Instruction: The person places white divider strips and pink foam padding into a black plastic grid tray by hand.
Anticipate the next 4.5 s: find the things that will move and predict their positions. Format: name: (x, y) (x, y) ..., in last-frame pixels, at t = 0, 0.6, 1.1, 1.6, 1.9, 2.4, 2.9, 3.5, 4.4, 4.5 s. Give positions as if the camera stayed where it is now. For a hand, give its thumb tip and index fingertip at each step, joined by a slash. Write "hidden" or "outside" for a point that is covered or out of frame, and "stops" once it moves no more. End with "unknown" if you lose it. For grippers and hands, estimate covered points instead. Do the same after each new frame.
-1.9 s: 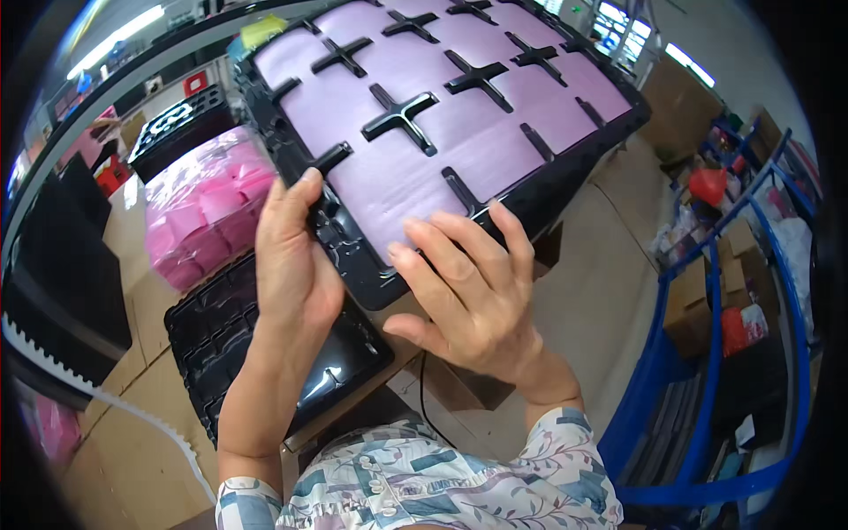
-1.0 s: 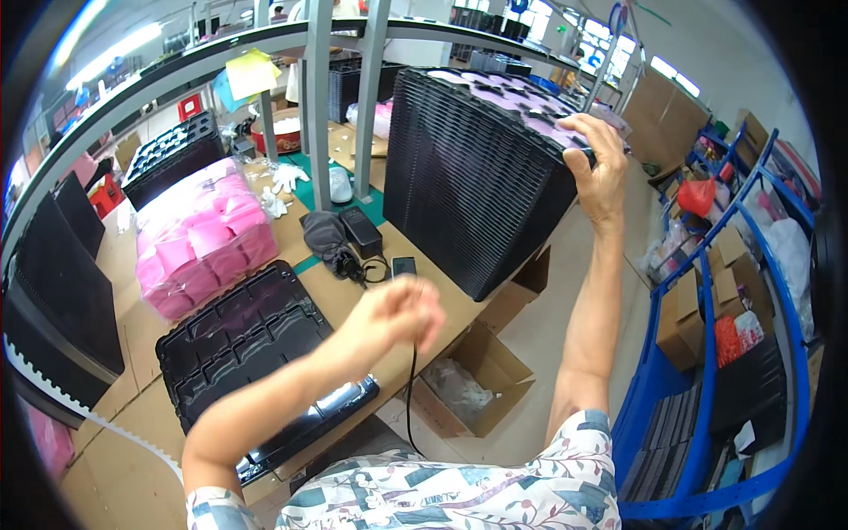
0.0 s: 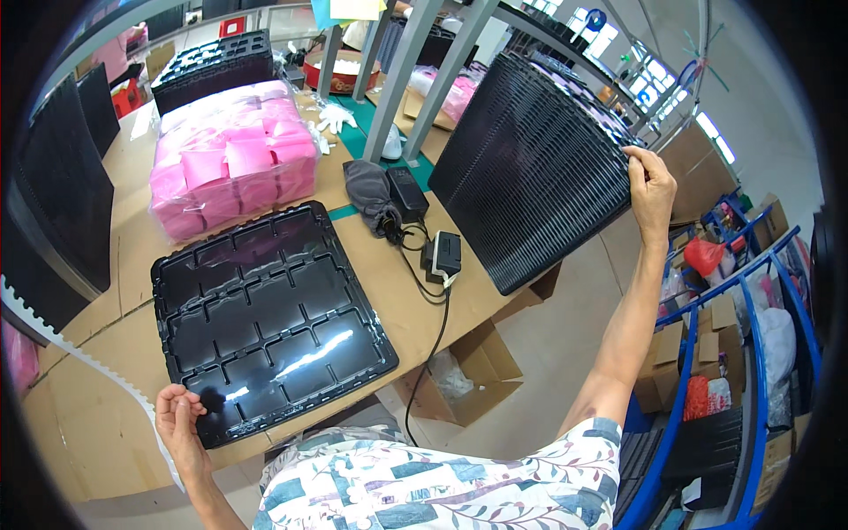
long white notched strip: (80, 355) (80, 355) (80, 355) (80, 355) (80, 355) (80, 355) (106, 401) (113, 433) (115, 412) (115, 411)
left hand: (183, 395)/(183, 389) (170, 398)/(169, 391) (160, 404)/(160, 397) (158, 400)/(159, 394) (191, 401)/(179, 397) (188, 416)/(178, 409) (165, 400)/(172, 400) (196, 450)/(210, 441) (205, 414)/(203, 406) (206, 413)/(203, 405)
right hand: (636, 159)/(629, 149) (635, 158)/(628, 148) (632, 152)/(623, 143) (629, 156)/(619, 138) (618, 160)/(620, 134) (316, 410)/(292, 377) (221, 408)/(209, 396) (232, 445)/(217, 446) (222, 414)/(223, 413) (222, 412)/(224, 412)

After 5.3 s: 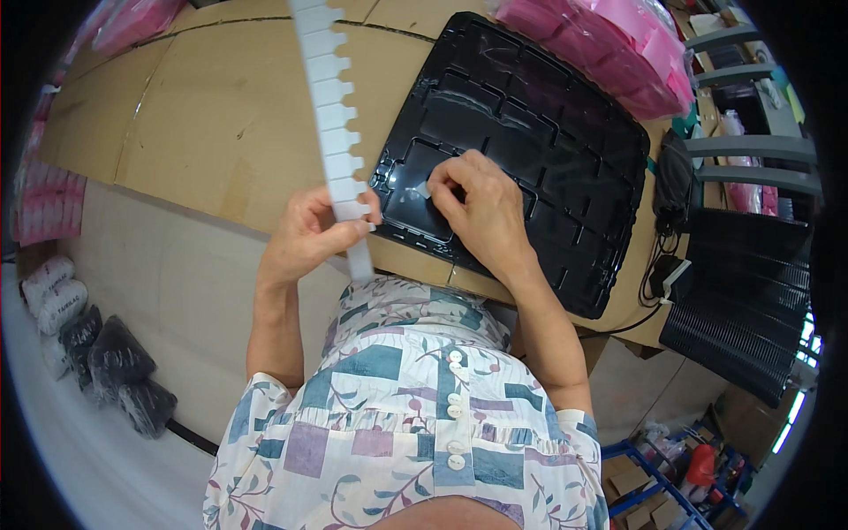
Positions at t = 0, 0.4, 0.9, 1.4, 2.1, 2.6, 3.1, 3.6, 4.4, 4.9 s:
long white notched strip: (331, 119) (363, 115) (354, 109) (359, 115) (347, 122) (390, 121) (394, 123) (479, 124) (493, 133) (496, 136)
small white adhesive tab: hidden hidden hidden hidden hidden (431, 204) (464, 234) (594, 280) (585, 273) (598, 286)
left hand: (363, 227)/(371, 213) (384, 232)/(391, 220) (383, 234)/(391, 221) (385, 231)/(393, 217) (383, 217)/(391, 207) (428, 205)/(431, 186) (459, 213)/(457, 215) (484, 254)/(477, 253) stops
right hand: (435, 188)/(443, 187) (431, 189)/(450, 183) (444, 183)/(452, 179) (448, 181)/(453, 178) (445, 177)/(455, 179) (460, 216)/(452, 205) (463, 233)/(471, 231) (603, 279)/(605, 283) (589, 276)/(597, 280) (589, 276)/(597, 281)

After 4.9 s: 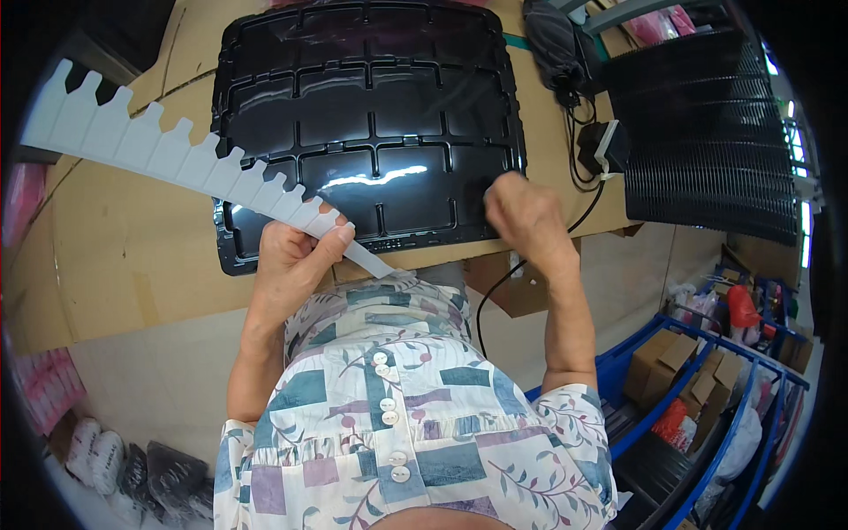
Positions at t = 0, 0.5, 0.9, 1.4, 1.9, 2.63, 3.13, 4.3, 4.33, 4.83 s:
long white notched strip: (199, 166) (212, 154) (199, 194) (217, 270) (207, 181) (178, 223) (174, 279) (195, 102) (191, 95) (162, 138)
small white adhesive tab: (510, 199) (530, 209) hidden hidden hidden hidden hidden hidden hidden hidden
small white adhesive tab: hidden hidden hidden hidden (425, 245) (462, 52) (461, 54) hidden hidden hidden
small white adhesive tab: hidden hidden hidden hidden hidden hidden hidden (375, 155) (374, 157) (327, 102)
left hand: (347, 233)/(344, 234) (378, 224)/(384, 211) (392, 250)/(385, 234) (427, 243)/(424, 239) (415, 230)/(410, 232) (392, 216)/(387, 215) (388, 223)/(377, 227) (371, 158)/(364, 146) (369, 157)/(365, 147) (325, 147)/(325, 143)
right hand: (499, 192)/(509, 194) (532, 197)/(536, 200) (538, 214)/(526, 206) (442, 258)/(449, 246) (436, 247)/(443, 239) (473, 46)/(477, 47) (467, 50)/(476, 50) (395, 147)/(393, 145) (391, 153)/(394, 152) (379, 162)/(383, 156)

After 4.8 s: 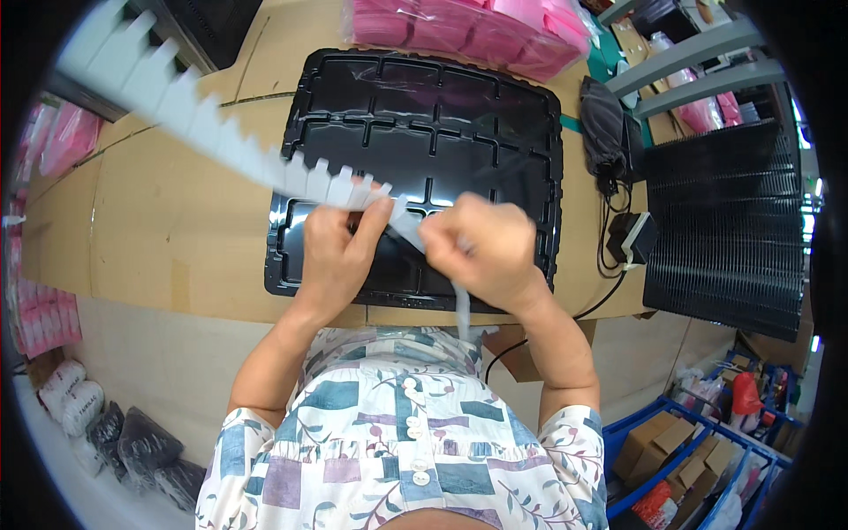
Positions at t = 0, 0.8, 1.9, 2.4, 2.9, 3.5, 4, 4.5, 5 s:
long white notched strip: (232, 148) (190, 228) (201, 209) (192, 199) (112, 264) (99, 60) stops
pink slotted foam sheet: (477, 8) (477, 8) (477, 8) (477, 8) (477, 8) (477, 8) outside outside outside
small white adhesive tab: (391, 155) (355, 91) (354, 92) (442, 38) hidden hidden hidden hidden hidden
left hand: (385, 201)/(384, 197) (322, 240)/(323, 242) (325, 243)/(324, 243) (321, 245)/(320, 241) (126, 278)/(106, 270) outside outside (474, 1)/outside (455, 8)/outside
right hand: (431, 229)/(437, 226) (367, 77)/(372, 76) (362, 82)/(371, 79) (440, 34)/(455, 53) (542, 369)/(546, 372) (543, 355)/(543, 354) outside outside outside

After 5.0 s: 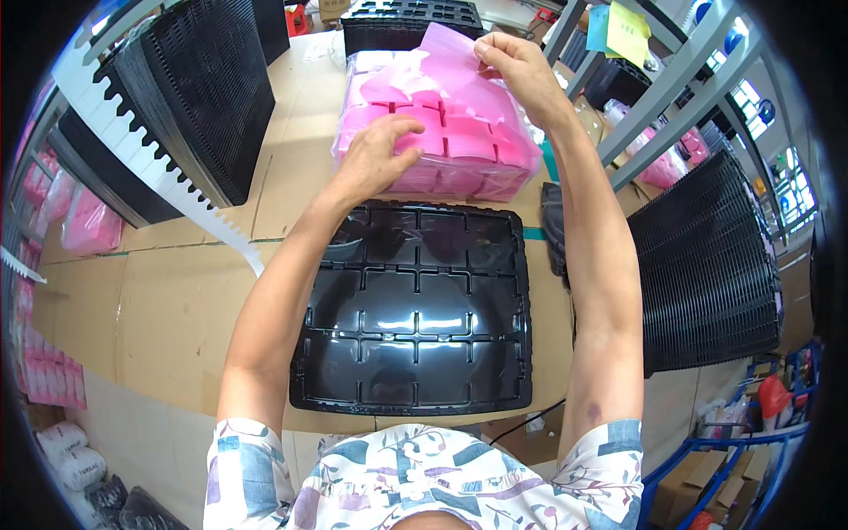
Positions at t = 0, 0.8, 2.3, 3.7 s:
pink slotted foam sheet: (444, 95) (434, 147) (421, 291) (419, 303)
left hand: (421, 156)/(415, 132) (358, 127)/(357, 125) (319, 357)/(321, 349) (309, 362)/(314, 357)
right hand: (474, 47)/(468, 60) (512, 197)/(476, 205) (524, 338)/(530, 328) (528, 356)/(533, 348)

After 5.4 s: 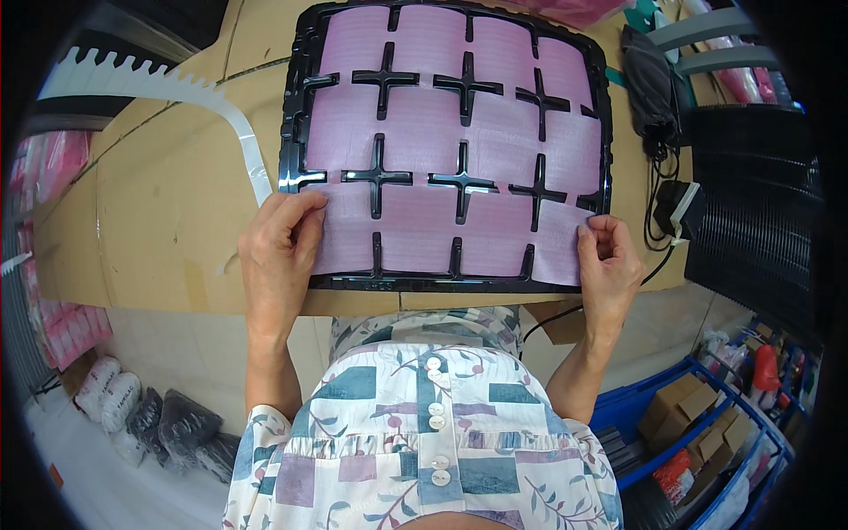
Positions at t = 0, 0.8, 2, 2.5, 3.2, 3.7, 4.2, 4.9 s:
left hand: (315, 213)/(318, 201) (316, 213)/(317, 201) (313, 218)/(313, 204) (438, 301)/(444, 222) (385, 149)/(370, 114) (359, 143)/(351, 103) (384, 96)/(367, 43) (379, 87)/(356, 35)
right hand: (586, 228)/(594, 224) (583, 226)/(591, 223) (578, 225)/(590, 229) (527, 291)/(568, 223) (491, 203)/(498, 172) (411, 201)/(411, 122) (412, 204)/(408, 123) (508, 88)/(529, 62)

